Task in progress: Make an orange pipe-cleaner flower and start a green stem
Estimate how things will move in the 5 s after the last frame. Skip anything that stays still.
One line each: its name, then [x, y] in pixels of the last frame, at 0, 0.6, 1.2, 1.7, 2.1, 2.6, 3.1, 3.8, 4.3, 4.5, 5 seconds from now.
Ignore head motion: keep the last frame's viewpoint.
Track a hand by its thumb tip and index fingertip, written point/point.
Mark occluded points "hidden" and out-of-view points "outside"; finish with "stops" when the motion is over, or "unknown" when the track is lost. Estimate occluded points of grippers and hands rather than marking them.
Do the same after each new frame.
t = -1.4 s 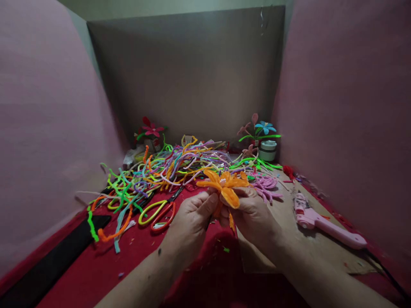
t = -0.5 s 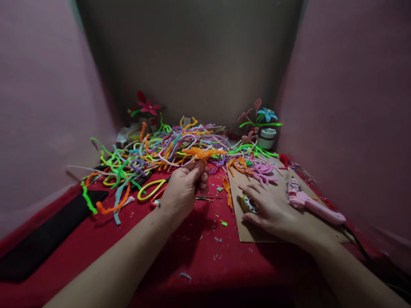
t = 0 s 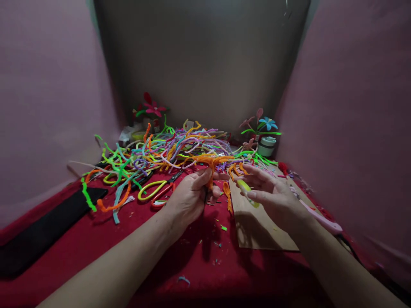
orange pipe-cleaner flower: [212, 163] [199, 157] [204, 159] [206, 160] [206, 158] [208, 164] [216, 169] [217, 171] [221, 174] stops
yellow-green tape roll: [247, 192] [224, 185] hidden hidden hidden [231, 189] hidden hidden hidden hidden hidden
left hand: [216, 168]/[218, 176] [204, 160]/[207, 168] [208, 167]/[209, 171] [211, 167]/[212, 174] [211, 163]/[211, 174] [214, 167]/[214, 178] [218, 173]/[218, 186] [219, 177]/[218, 190] [223, 179]/[220, 192] [222, 180]/[219, 194] [225, 181]/[222, 189]
right hand: [246, 193]/[243, 167] [221, 185]/[211, 166] [220, 183]/[212, 184] [220, 183]/[216, 189] [221, 183]/[220, 189] [227, 180]/[222, 180] [224, 182]/[220, 183] [222, 182]/[217, 184] [225, 180]/[221, 181] [224, 181]/[219, 183] [223, 179]/[221, 187]

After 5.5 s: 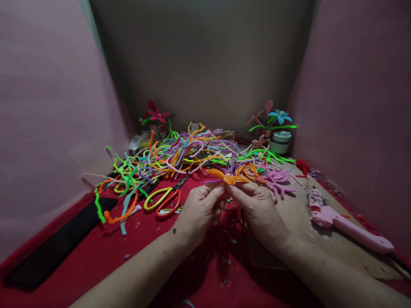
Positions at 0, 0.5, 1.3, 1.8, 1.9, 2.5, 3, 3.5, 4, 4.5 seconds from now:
yellow-green tape roll: hidden [237, 206] [239, 206] [240, 206] [240, 205] [242, 204] [244, 203] [245, 202] [246, 202] hidden
left hand: [227, 187]/[227, 198] [224, 189]/[225, 207] [225, 189]/[221, 207] [225, 185]/[227, 200] [227, 184]/[229, 201] [230, 187]/[225, 198] [235, 194]/[232, 198] [229, 187]/[224, 196] [228, 187]/[230, 197] [230, 194]/[230, 202]
right hand: [229, 187]/[222, 184] [231, 191]/[221, 200] [232, 187]/[226, 182] [232, 188]/[229, 190] [232, 187]/[230, 194] [234, 183]/[224, 179] [235, 183]/[229, 179] [228, 188]/[221, 179] [233, 186]/[231, 189] [233, 184]/[227, 178]

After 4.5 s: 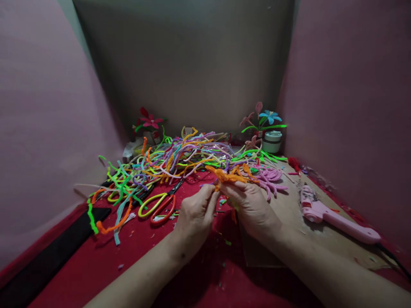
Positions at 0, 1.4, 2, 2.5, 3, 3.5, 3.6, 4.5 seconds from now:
right hand: [223, 187]/[217, 181] [219, 190]/[218, 183] [226, 182]/[225, 193] [220, 188]/[218, 184] [226, 183]/[223, 187] [224, 185]/[218, 180] [224, 184]/[218, 178] [224, 186]/[220, 187]

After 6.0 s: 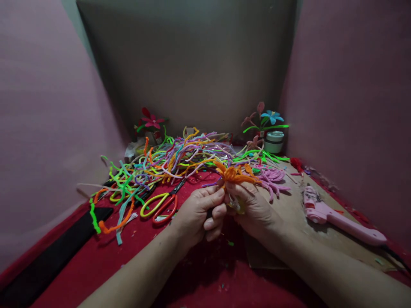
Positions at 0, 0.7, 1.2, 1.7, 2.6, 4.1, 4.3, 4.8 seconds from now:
orange pipe-cleaner flower: [232, 175] [228, 178] [227, 176] [226, 178] [228, 175] [213, 177] stops
left hand: [226, 191]/[228, 201] [221, 191]/[220, 201] [224, 189]/[225, 202] [220, 191]/[223, 199] [221, 191]/[226, 201] [201, 173]/[210, 188] [212, 184]/[213, 195] [217, 188]/[216, 190]
right hand: [230, 184]/[225, 187] [224, 188]/[222, 187] [227, 184]/[220, 187] [222, 191]/[216, 186] [226, 186]/[218, 192] [222, 186]/[211, 182] [221, 185]/[208, 177] [223, 188]/[213, 185]

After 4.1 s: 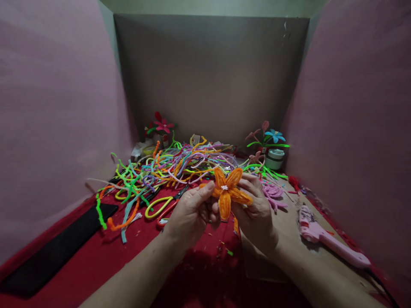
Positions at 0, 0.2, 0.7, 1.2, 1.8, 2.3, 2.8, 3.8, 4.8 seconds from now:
orange pipe-cleaner flower: [224, 189] [223, 189] [224, 189] [227, 188] [232, 189] [233, 189] [233, 191] [227, 201] [229, 201]
left hand: [215, 185]/[221, 199] [225, 196]/[223, 206] [227, 200]/[225, 202] [227, 199]/[227, 199] [219, 189]/[224, 202] [216, 193]/[219, 201] [239, 212]/[233, 213] [213, 185]/[214, 200] [221, 200]/[220, 202]
right hand: [231, 198]/[223, 193] [230, 197]/[221, 189] [231, 199]/[223, 196] [231, 198]/[225, 193] [236, 199]/[230, 197] [236, 200]/[231, 194] [237, 201]/[231, 199] [231, 210]/[224, 209] [229, 218]/[224, 206]

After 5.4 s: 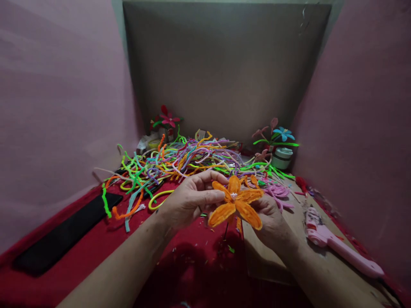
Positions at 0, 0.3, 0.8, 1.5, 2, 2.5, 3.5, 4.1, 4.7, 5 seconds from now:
orange pipe-cleaner flower: [234, 198] [234, 197] [235, 201] [238, 207] [235, 217] [237, 201] [241, 187] [249, 183] stops
left hand: [226, 198]/[225, 188] [229, 197]/[226, 193] [217, 181]/[220, 191] [218, 186]/[220, 176] [225, 200]/[237, 194] [210, 174]/[212, 178] [219, 189]/[217, 172] [234, 216]/[262, 205] [251, 223]/[264, 195] [243, 212]/[250, 178]
right hand: [234, 216]/[228, 201] [236, 210]/[229, 201] [236, 216]/[231, 204] [242, 222]/[237, 211] [242, 231]/[230, 223] [242, 213]/[232, 206] [239, 201]/[235, 190] [245, 196]/[239, 186] [244, 196]/[237, 199] [247, 191]/[243, 187]

